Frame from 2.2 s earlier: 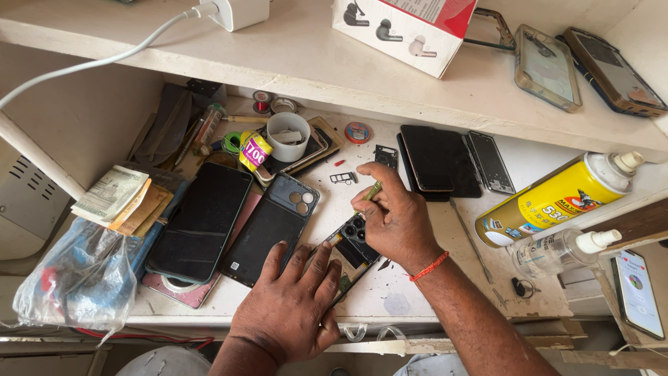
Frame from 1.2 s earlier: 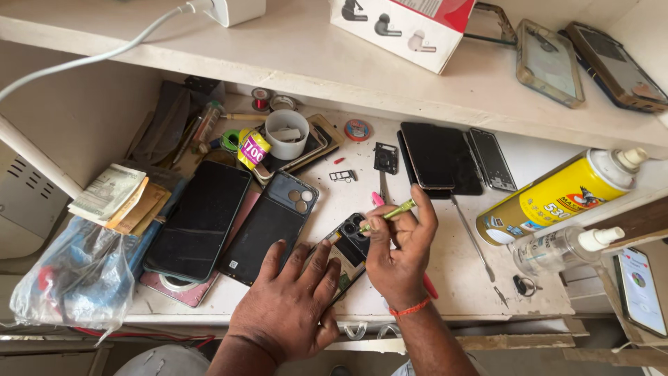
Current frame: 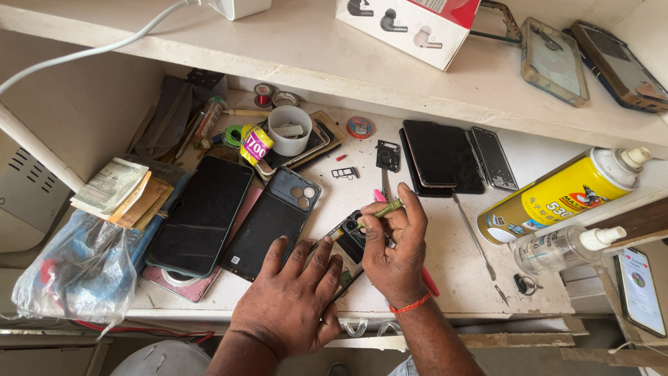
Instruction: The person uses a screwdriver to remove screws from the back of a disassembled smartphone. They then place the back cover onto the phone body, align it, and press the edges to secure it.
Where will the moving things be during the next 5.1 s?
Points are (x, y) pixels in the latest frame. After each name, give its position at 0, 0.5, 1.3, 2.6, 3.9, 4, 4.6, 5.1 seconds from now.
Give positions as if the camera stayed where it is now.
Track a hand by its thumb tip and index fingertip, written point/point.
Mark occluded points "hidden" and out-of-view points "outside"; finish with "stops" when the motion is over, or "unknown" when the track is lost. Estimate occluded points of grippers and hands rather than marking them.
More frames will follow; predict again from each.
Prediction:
green precision screwdriver: (382, 212) (382, 212) (375, 208) (360, 207) (374, 198) stops
right hand: (369, 219)/(403, 188) (371, 217)/(405, 187) (370, 217)/(387, 181) (353, 212)/(357, 198) (360, 205)/(364, 164) (367, 205)/(370, 156) (369, 208)/(371, 159) (368, 205)/(376, 156)

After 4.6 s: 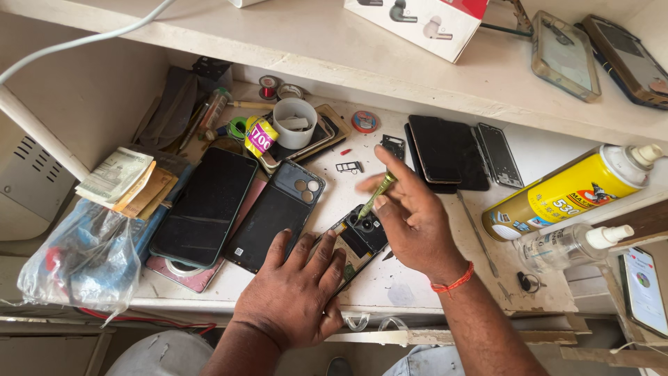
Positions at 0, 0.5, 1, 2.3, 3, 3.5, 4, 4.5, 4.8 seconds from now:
green precision screwdriver: (377, 193) (377, 194) (379, 191) (403, 293) (430, 280) (453, 263) (443, 304) (425, 319) (409, 324)
opened smartphone body with exposed battery: (351, 245) (352, 245) (351, 244) (367, 252) (383, 230) (399, 224) (371, 256) (357, 276) (348, 268)
left hand: (332, 303)/(335, 251) (332, 302)/(336, 250) (331, 302)/(337, 251) (345, 311)/(335, 258) (340, 298)/(334, 258) (342, 296)/(334, 257) (364, 322)/(335, 226) (361, 328)/(332, 246) (361, 324)/(324, 241)
right hand: (373, 203)/(376, 153) (372, 200)/(381, 151) (371, 202)/(380, 157) (375, 294)/(378, 293) (415, 269)/(424, 263) (432, 254)/(442, 248) (410, 295)/(425, 300) (388, 305)/(388, 310) (383, 302)/(372, 312)

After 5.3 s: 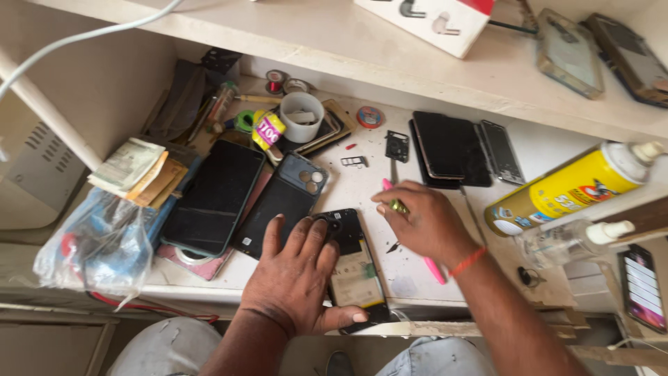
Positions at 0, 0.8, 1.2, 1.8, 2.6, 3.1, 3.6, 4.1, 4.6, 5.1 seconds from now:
green precision screwdriver: (397, 206) (403, 205) (399, 199) (380, 192) (384, 185) (412, 201) (400, 195) (399, 194) (400, 199) (396, 206)
left hand: (365, 318)/(328, 236) (366, 313)/(334, 231) (364, 333)/(341, 240) (365, 326)/(341, 250) stops
right hand: (381, 208)/(378, 200) (385, 212)/(388, 209) (381, 206)/(382, 207) (358, 205)/(359, 204) (367, 194)/(368, 193) (393, 209)/(392, 209) (378, 205)/(379, 206) (378, 208)/(378, 205) (381, 211)/(379, 205) (380, 214)/(377, 207)

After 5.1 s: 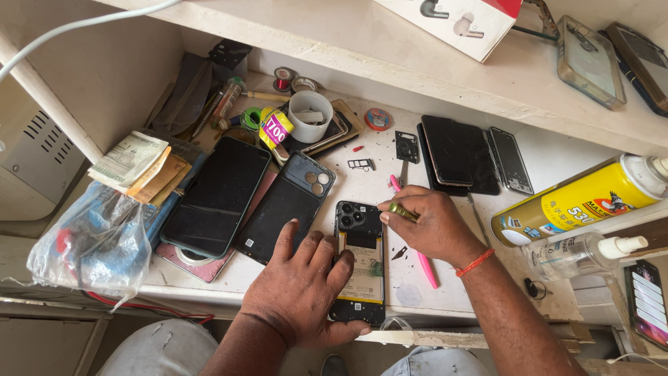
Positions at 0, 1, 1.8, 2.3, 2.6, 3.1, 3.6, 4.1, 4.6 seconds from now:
green precision screwdriver: (401, 211) (400, 217) (447, 177) (424, 197) (419, 196) (421, 195) (421, 195) (420, 194) (407, 187)
right hand: (383, 218)/(381, 211) (382, 221)/(379, 213) (469, 164)/(454, 161) (414, 189)/(461, 159) (407, 189)/(449, 156) (411, 188)/(449, 157) (413, 189)/(447, 157) (412, 189)/(446, 157) (393, 182)/(414, 154)

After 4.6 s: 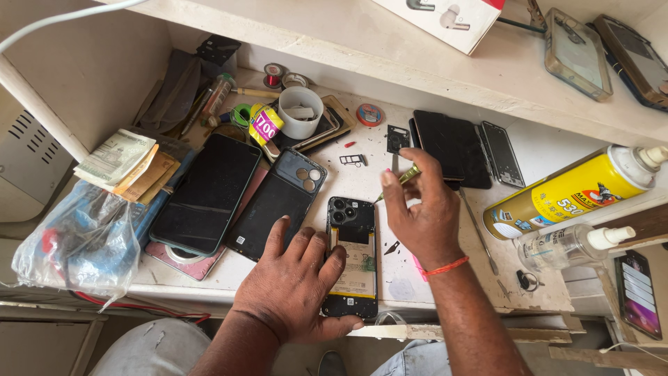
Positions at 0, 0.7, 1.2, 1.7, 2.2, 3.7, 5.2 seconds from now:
green precision screwdriver: (400, 182) (392, 176) (391, 179) (387, 178) (401, 177) (397, 175) (404, 200)
right hand: (385, 177)/(406, 149) (380, 176)/(389, 143) (383, 185)/(386, 149) (381, 186)/(386, 139) (390, 179)/(404, 148) (388, 184)/(397, 147) (386, 218)/(406, 164)

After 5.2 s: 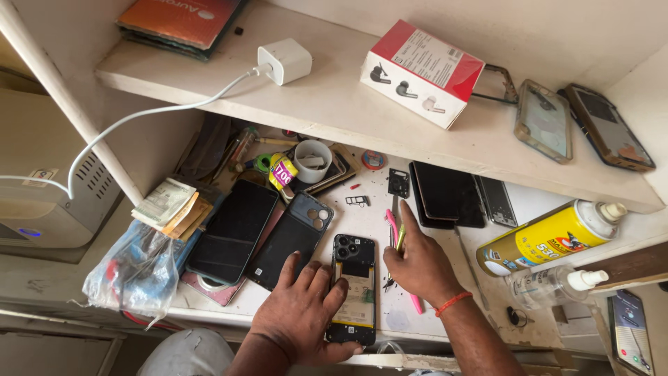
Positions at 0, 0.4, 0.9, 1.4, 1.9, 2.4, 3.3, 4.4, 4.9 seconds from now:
green precision screwdriver: (400, 240) (383, 255) (383, 255) (383, 255) (383, 255) (383, 255) (383, 255) (383, 255) hidden
opened smartphone body with exposed battery: (354, 289) (353, 290) (353, 291) (354, 293) (355, 295) (351, 306) stops
black phone back cover: (290, 241) (290, 241) (290, 241) (292, 238) (299, 241) (297, 265) (300, 259) (315, 241) (319, 244)
left hand: (357, 352)/(338, 281) (359, 352)/(338, 278) (285, 282)/(259, 263) (268, 272)/(257, 277) (272, 273)/(260, 273) (277, 309)/(259, 312) (272, 292)/(255, 287) (300, 259)/(308, 255) (302, 263)/(310, 257)
right hand: (389, 251)/(408, 201) (380, 268)/(382, 262) (360, 325)/(379, 298) (357, 321)/(377, 291) (356, 317)/(376, 290) (359, 310)/(374, 286) (327, 271)/(325, 266) (335, 268)/(335, 265) (340, 271)/(342, 263)

